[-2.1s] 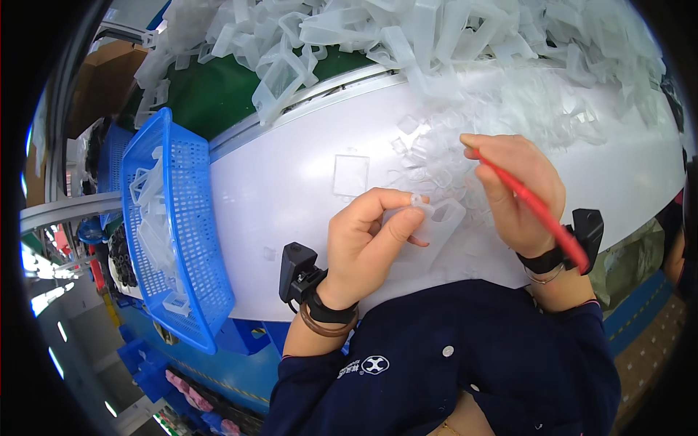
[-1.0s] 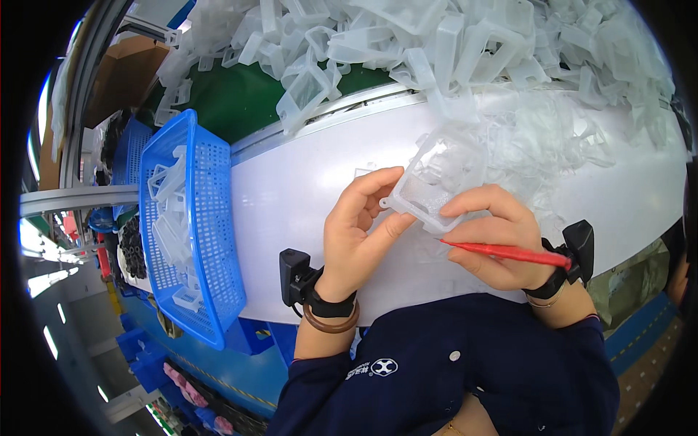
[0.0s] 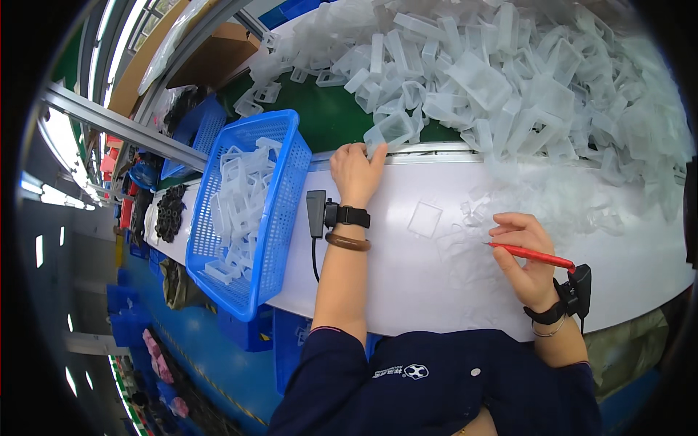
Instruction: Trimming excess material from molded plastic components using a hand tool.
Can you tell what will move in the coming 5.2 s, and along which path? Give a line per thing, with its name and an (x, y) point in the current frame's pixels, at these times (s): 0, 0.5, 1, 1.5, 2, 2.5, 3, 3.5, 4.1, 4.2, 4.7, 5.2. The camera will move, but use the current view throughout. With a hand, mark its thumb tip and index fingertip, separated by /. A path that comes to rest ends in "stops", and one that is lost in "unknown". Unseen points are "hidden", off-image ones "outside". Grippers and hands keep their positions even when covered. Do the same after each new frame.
red craft knife: (532, 255) (541, 242) (537, 242) (562, 237) (585, 232) (577, 223) (539, 247) (520, 279) (559, 234) (558, 232) (543, 231) (568, 239)
translucent molded case: (389, 132) (463, 212) (470, 223) (468, 225) (432, 210) (451, 222) (473, 253) (467, 249) (477, 256) (474, 252) (448, 236) (472, 242)
left hand: (371, 150)/(357, 146) (445, 213)/(433, 187) (468, 248)/(452, 217) (470, 248)/(451, 219) (423, 237)/(404, 202) (444, 235)/(434, 198) unknown

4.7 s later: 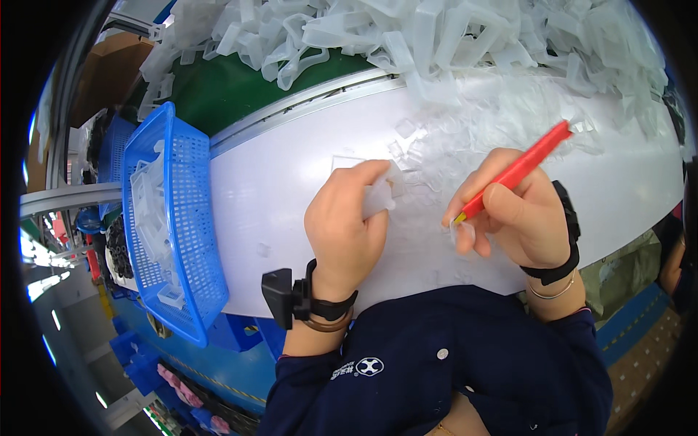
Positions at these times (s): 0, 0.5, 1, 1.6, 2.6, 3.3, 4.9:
red craft knife: (515, 172) (552, 177) (514, 207) (486, 269) (498, 210) (509, 184) (513, 148)
translucent molded case: (381, 192) (411, 195) (430, 209) (415, 217) (402, 201) (416, 182) hidden
left hand: (377, 195)/(386, 168) (398, 205)/(389, 168) (425, 217)/(423, 196) (422, 213)/(420, 202) (380, 196)/(374, 172) (409, 223)/(398, 192) (163, 166)/(173, 142)
right hand: (490, 184)/(473, 192) (484, 171)/(489, 161) (451, 214)/(452, 195) (438, 222)/(448, 199) (454, 244)/(443, 236) (473, 197)/(458, 197) (477, 141)/(483, 139)

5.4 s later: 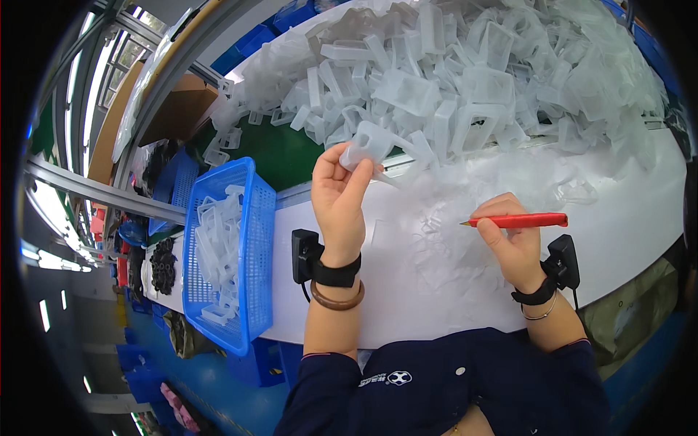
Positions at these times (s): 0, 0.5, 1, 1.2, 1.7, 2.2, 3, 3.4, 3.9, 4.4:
red craft knife: (517, 221) (499, 238) (483, 231) (487, 253) (575, 182) (529, 209) (492, 241) (487, 280) (517, 219) (492, 247)
translucent molded case: (380, 153) (412, 228) (417, 232) (418, 232) (364, 232) (399, 235) (424, 247) (430, 246) (436, 266) (433, 260)
left hand: (366, 165)/(354, 145) (408, 245)/(389, 213) (421, 257)/(402, 222) (422, 260)/(402, 224) (328, 266)/(311, 227) (375, 238)/(371, 207) (427, 263)/(422, 226) (432, 262)/(426, 233) (430, 261)/(430, 243) (433, 261)/(433, 249)
right hand: (477, 226)/(477, 222) (460, 242)/(457, 234) (453, 244)/(447, 240) (445, 250)/(446, 240) (543, 163)/(542, 158) (491, 212)/(490, 206) (450, 256)/(451, 245) (457, 247)/(460, 233) (477, 221)/(480, 214) (448, 254)/(448, 243)

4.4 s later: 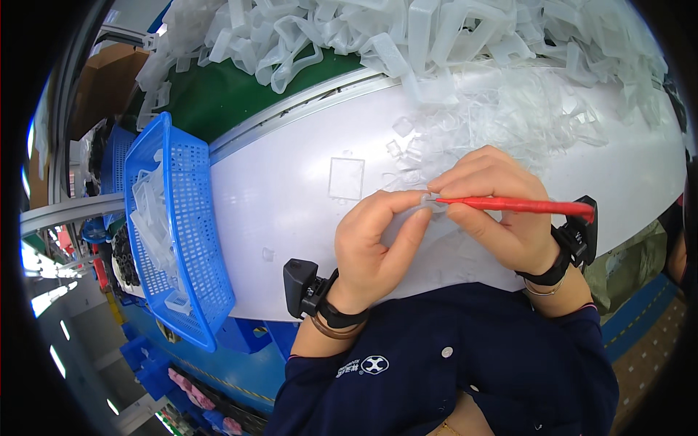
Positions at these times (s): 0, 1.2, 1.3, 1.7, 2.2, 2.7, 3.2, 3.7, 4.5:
red craft knife: (515, 205) (515, 173) (513, 170) (507, 192) (551, 119) (544, 118) (462, 176) (459, 184) (500, 173)
translucent molded case: (423, 218) (421, 193) (420, 189) (423, 190) (366, 174) (311, 160) (322, 162) (362, 178) (395, 151)
left hand: (422, 216)/(420, 200) (430, 233)/(417, 196) (433, 231)/(423, 198) (408, 228)/(399, 201) (305, 221)/(299, 207) (249, 216)/(250, 182) (260, 207)/(264, 171) (306, 214)/(300, 182) (354, 200)/(334, 165)
right hand: (448, 212)/(449, 196) (476, 196)/(464, 196) (475, 192)/(463, 193) (452, 218)/(441, 207) (533, 103)/(540, 101) (521, 112)/(522, 111) (436, 195)/(439, 188) (419, 220)/(413, 226) (458, 196)/(447, 194)

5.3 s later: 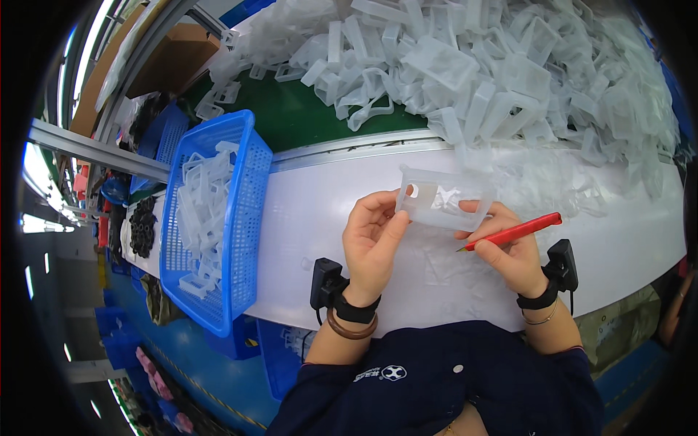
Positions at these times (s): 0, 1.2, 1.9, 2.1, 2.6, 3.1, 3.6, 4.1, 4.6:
red craft knife: (513, 232) (503, 232) (505, 227) (505, 230) (498, 267) (508, 221) (526, 240) (517, 247) (560, 247)
translucent molded case: (445, 199) (442, 233) hidden hidden hidden hidden hidden hidden hidden
translucent molded case: (370, 112) (370, 112) (370, 112) (368, 113) (456, 213) (459, 239) (450, 240) (451, 242) (467, 250)
left hand: (402, 217)/(395, 193) (406, 240)/(395, 236) (306, 158)/(304, 146) (354, 132)/(346, 119) (436, 218)/(436, 198) (423, 232)/(431, 202) (439, 247)/(432, 210) (443, 254)/(440, 217) (451, 271)/(457, 235)
right hand: (477, 245)/(472, 241) (467, 236)/(465, 222) (471, 233)/(468, 225) (470, 238)/(468, 229) (464, 254)/(466, 243) (489, 231)/(477, 235) (485, 245)/(484, 234) (470, 251)/(474, 238) (523, 222)/(532, 202)

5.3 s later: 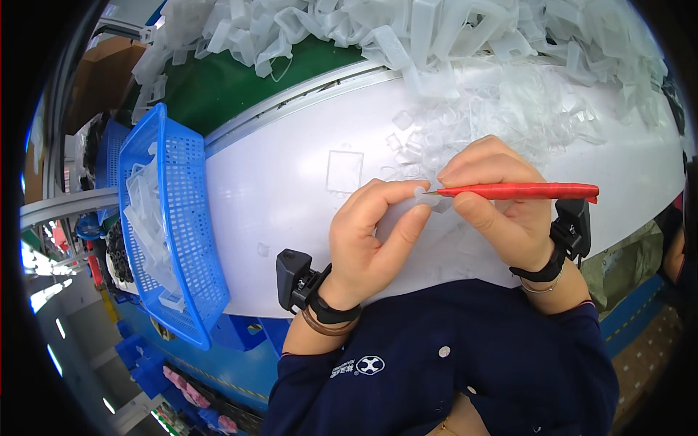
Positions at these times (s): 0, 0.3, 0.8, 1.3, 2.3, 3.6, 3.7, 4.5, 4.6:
red craft knife: (515, 192) (511, 196) (505, 247) (473, 171) (502, 203) (491, 155) (506, 145) (528, 157) (516, 173)
translucent molded case: (412, 211) (410, 213) (418, 218) (360, 189) (387, 173) (405, 150) (433, 164) (415, 177) (413, 176)
left hand: (421, 212)/(418, 190) (423, 213)/(420, 192) (420, 216)/(415, 202) (318, 166)/(334, 141) (353, 191)/(341, 156) (374, 170)/(365, 161) (391, 195)/(384, 186) (398, 197)/(384, 162) (405, 201)/(389, 167)
right hand: (454, 202)/(453, 188) (449, 203)/(446, 188) (453, 197)/(461, 177) (455, 184)/(439, 200) (447, 208)/(448, 196) (470, 154)/(445, 163) (491, 142)/(469, 154) (490, 160)/(478, 155) (477, 187)/(463, 177)

